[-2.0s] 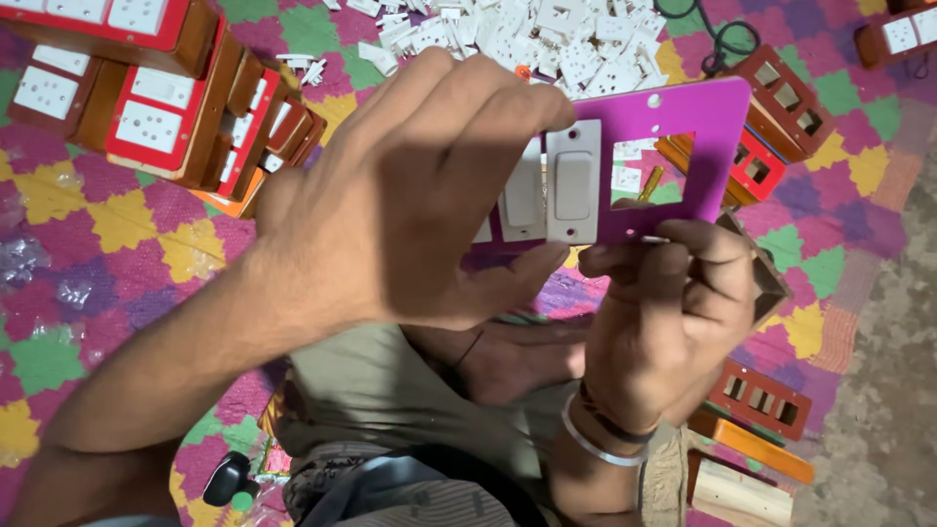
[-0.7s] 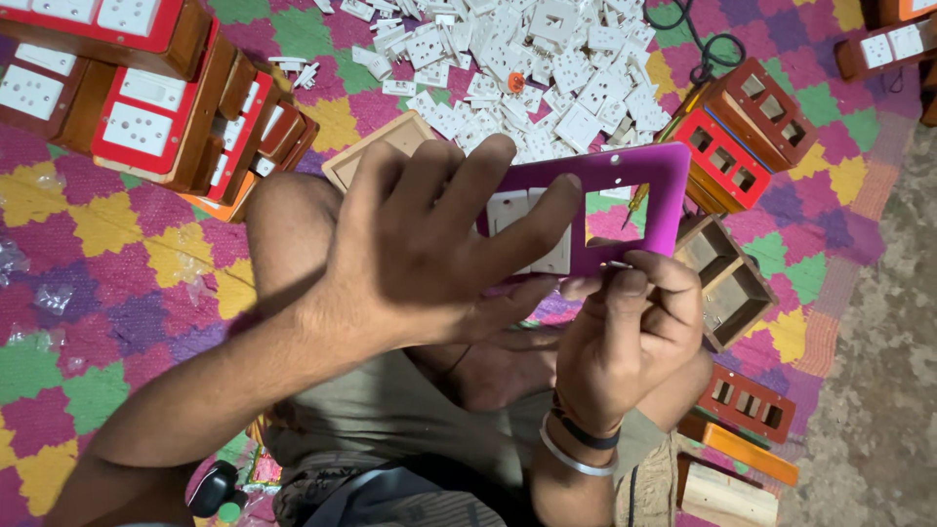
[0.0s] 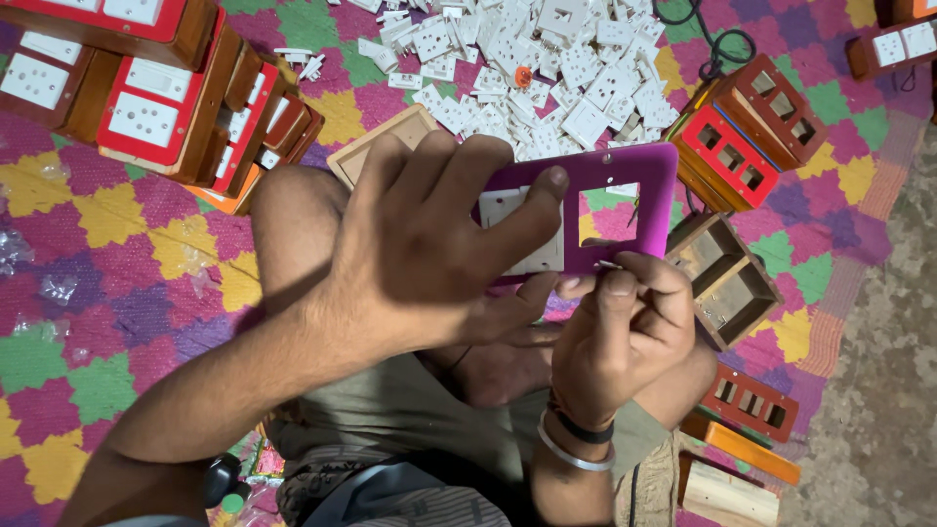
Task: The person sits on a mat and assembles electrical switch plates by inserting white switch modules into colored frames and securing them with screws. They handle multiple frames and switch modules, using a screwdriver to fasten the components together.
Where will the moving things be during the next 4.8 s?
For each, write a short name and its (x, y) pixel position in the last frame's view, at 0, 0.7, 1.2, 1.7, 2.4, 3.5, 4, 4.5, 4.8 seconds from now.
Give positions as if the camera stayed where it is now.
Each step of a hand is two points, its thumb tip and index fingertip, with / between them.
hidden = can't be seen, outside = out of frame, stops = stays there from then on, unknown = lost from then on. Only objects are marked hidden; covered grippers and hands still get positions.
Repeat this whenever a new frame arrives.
purple switch plate with white modules: (539, 218) (512, 228) (507, 226) (487, 256) (456, 236) (433, 243) (434, 254) (413, 239) (400, 230)
small metal screw: (608, 265) (587, 266) (585, 264) (560, 274) (526, 251) (492, 257) (494, 265) hidden hidden
left hand: (545, 281)/(543, 182) (534, 284)/(509, 182) (519, 291)/(504, 173) (477, 242)/(477, 208) (442, 280)/(446, 207) (423, 266)/(410, 193) (423, 320)/(403, 187) (401, 304)/(389, 177) (400, 293)/(375, 169)
right hand: (626, 276)/(629, 265) (601, 276)/(604, 265) (599, 275)/(604, 261) (574, 287)/(577, 276) (536, 261)/(538, 251) (504, 269)/(508, 262) (502, 275)/(505, 267) (439, 305)/(439, 294) (414, 290)/(416, 279)

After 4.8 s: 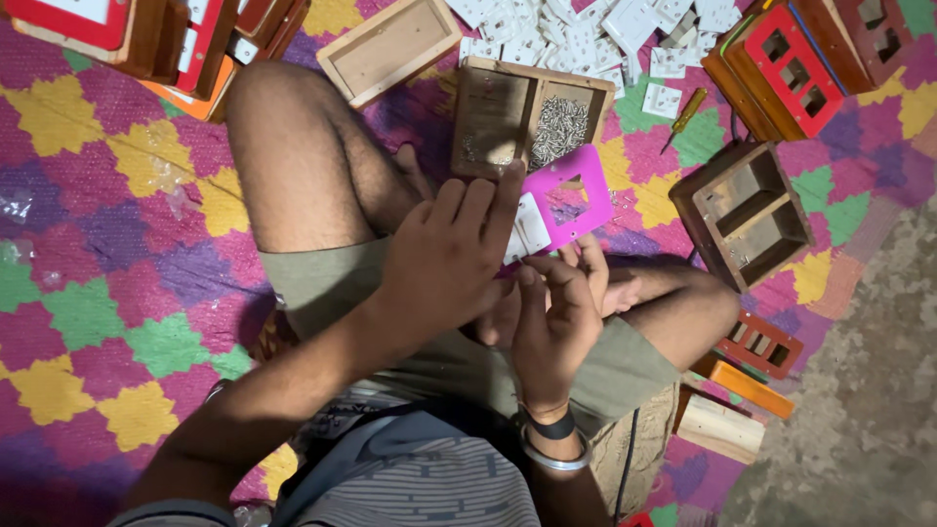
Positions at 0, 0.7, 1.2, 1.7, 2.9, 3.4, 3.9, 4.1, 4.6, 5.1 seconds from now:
purple switch plate with white modules: (527, 218) (511, 213) (498, 220) (488, 182) (475, 186) (476, 186) (468, 180) (470, 178) (425, 115) (455, 132)
left hand: (515, 276)/(513, 158) (504, 264)/(490, 158) (490, 268)/(477, 171) (479, 246)/(462, 129) (465, 237)/(449, 127) (465, 239)/(449, 129) (463, 238)/(438, 124) (460, 237)/(442, 122) (419, 169)/(391, 68) (440, 181)/(426, 86)
right hand: (525, 272)/(529, 262) (511, 260)/(522, 263) (486, 265)/(531, 245) (511, 231)/(531, 213) (471, 228)/(465, 215) (470, 226)/(462, 213) (469, 228)/(469, 230) (470, 217)/(473, 226) (526, 122)/(531, 122) (534, 112)/(540, 113)

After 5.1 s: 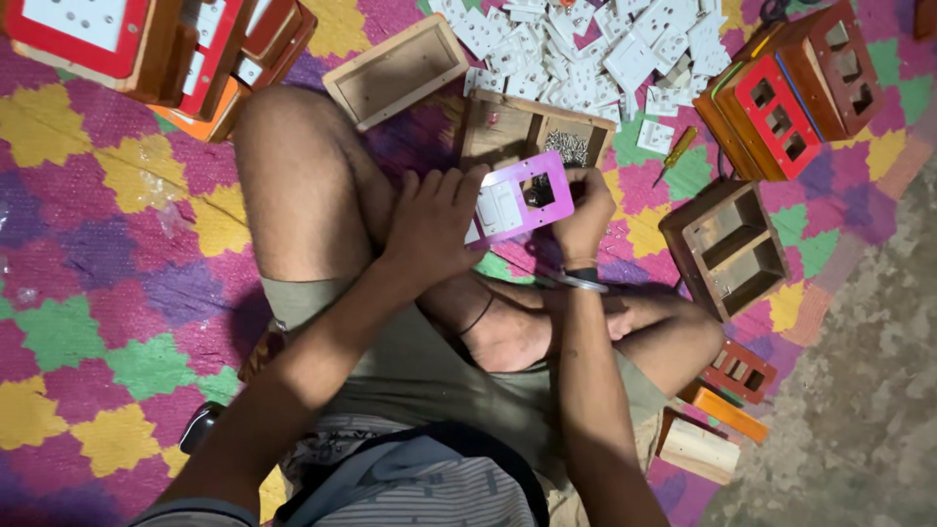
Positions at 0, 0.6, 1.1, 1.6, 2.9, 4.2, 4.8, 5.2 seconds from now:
purple switch plate with white modules: (499, 203) (503, 211) (499, 215) (498, 212) (503, 220) (485, 182) stops
left hand: (482, 244)/(478, 166) (481, 247)/(489, 168) (472, 246)/(489, 173) (474, 245)/(486, 171) (482, 258)/(488, 178) (469, 230)/(457, 143) stops
right hand: (560, 177)/(565, 177) (559, 239)/(559, 236) (517, 246)/(516, 238) (516, 246)/(515, 237) (516, 244)/(515, 244) (544, 214)/(535, 220) (555, 183)/(558, 174) (558, 196)/(554, 182)

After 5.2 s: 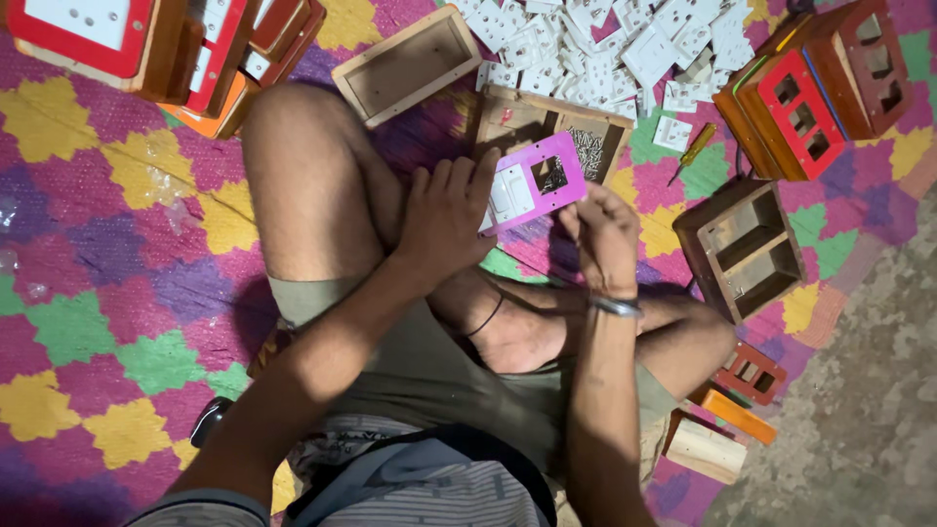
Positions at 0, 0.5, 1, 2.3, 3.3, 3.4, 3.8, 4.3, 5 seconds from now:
purple switch plate with white modules: (514, 190) (520, 201) (531, 242) (525, 258) (485, 162) (487, 170) (488, 177) (499, 210) (502, 234)
left hand: (492, 233)/(494, 147) (494, 239)/(504, 159) (504, 250)/(533, 200) (498, 263)/(531, 211) (470, 208)/(449, 113) (466, 228)/(454, 125) (462, 228)/(461, 133) (470, 241)/(487, 159) (476, 251)/(505, 183)
right hand: (583, 198)/(579, 185) (566, 278)/(566, 265) (556, 251)/(552, 239) (538, 249)/(543, 233) (544, 185)/(562, 178) (551, 182)/(564, 179) (591, 175)/(580, 189) (543, 225)/(550, 229) (509, 227)/(514, 218)

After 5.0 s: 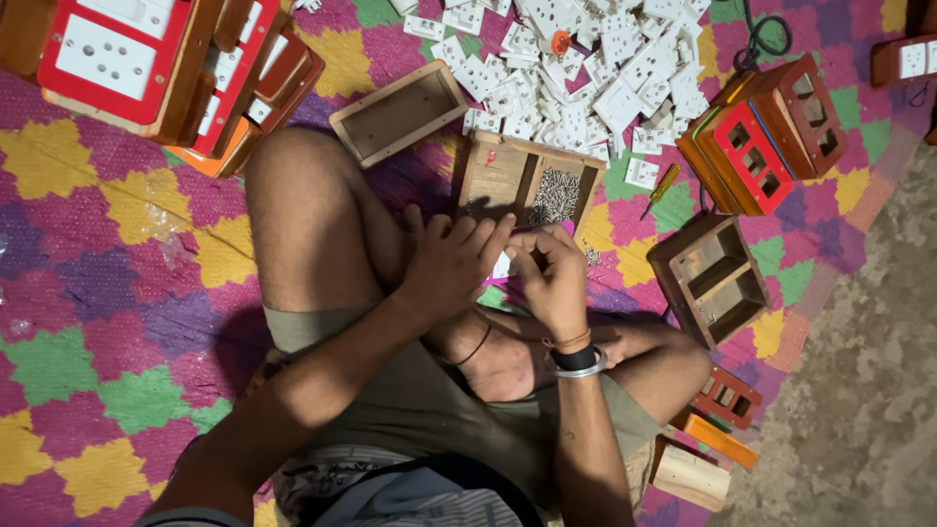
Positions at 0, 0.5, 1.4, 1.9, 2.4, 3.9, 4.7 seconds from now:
purple switch plate with white modules: (505, 256) (503, 258) (419, 158) (447, 172) (462, 180) stops
left hand: (483, 271)/(508, 215) (484, 291)/(500, 221) (384, 178)/(414, 159) (398, 183)/(437, 176) (412, 194)/(456, 185) (422, 193)/(460, 184) (416, 195)/(456, 198)
right hand: (511, 250)/(515, 243) (515, 240)/(542, 209) (484, 224)/(477, 212) (470, 220)/(471, 214) (502, 195)/(495, 194) (490, 192)/(499, 194) (488, 195)/(499, 188)

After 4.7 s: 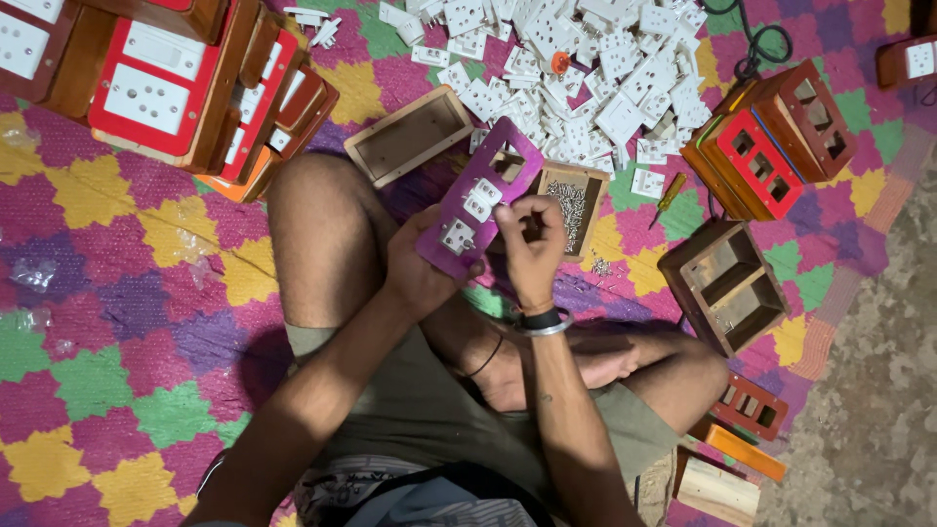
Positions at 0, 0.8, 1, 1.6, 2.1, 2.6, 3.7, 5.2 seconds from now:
purple switch plate with white modules: (479, 199) (452, 181) (455, 180) (452, 187) (469, 195) (463, 192) (466, 196) (438, 188)
left hand: (433, 209)/(471, 211) (408, 198)/(445, 191) (410, 195)/(447, 190) (414, 201)/(448, 202) (430, 208)/(456, 187) (422, 206)/(452, 202) (421, 207)/(459, 204) (398, 200)/(427, 195)
right hand: (502, 207)/(513, 201) (503, 207)/(501, 212) (481, 232)/(489, 221) (483, 219)/(481, 216) (489, 217)/(486, 220) (480, 215)/(479, 208) (476, 219)/(485, 225) (482, 232)/(491, 225)

